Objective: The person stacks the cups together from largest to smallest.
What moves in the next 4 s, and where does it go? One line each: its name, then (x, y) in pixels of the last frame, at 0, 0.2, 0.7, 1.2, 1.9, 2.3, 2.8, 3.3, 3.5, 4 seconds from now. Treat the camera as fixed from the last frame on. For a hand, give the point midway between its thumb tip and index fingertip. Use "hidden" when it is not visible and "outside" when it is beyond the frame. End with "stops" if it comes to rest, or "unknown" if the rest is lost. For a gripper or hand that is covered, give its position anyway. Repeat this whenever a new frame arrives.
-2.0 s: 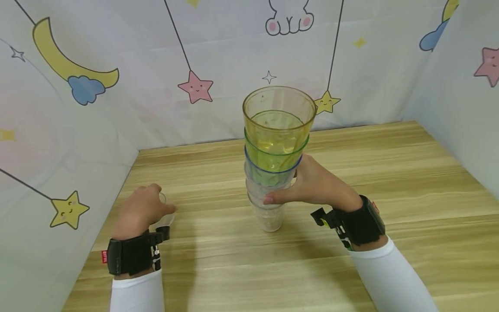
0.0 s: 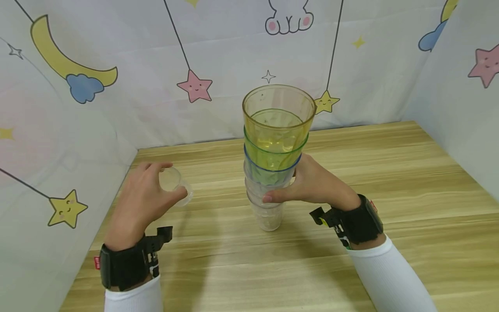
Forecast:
small clear plastic cup: (175, 185) (176, 184) (177, 177) (179, 170) (190, 161) (193, 156) (195, 148) (197, 141) (202, 138) (193, 125)
left hand: (173, 177) (175, 174) (177, 168) (179, 163) (186, 155) (187, 153) (180, 151) (180, 147) (182, 145) (172, 135)

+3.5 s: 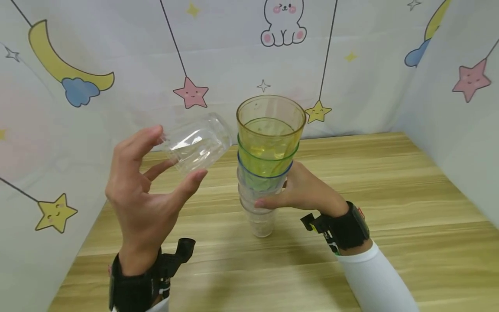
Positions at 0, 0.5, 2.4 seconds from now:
small clear plastic cup: (197, 143) (188, 131) hidden
left hand: (177, 150) (168, 140) unknown

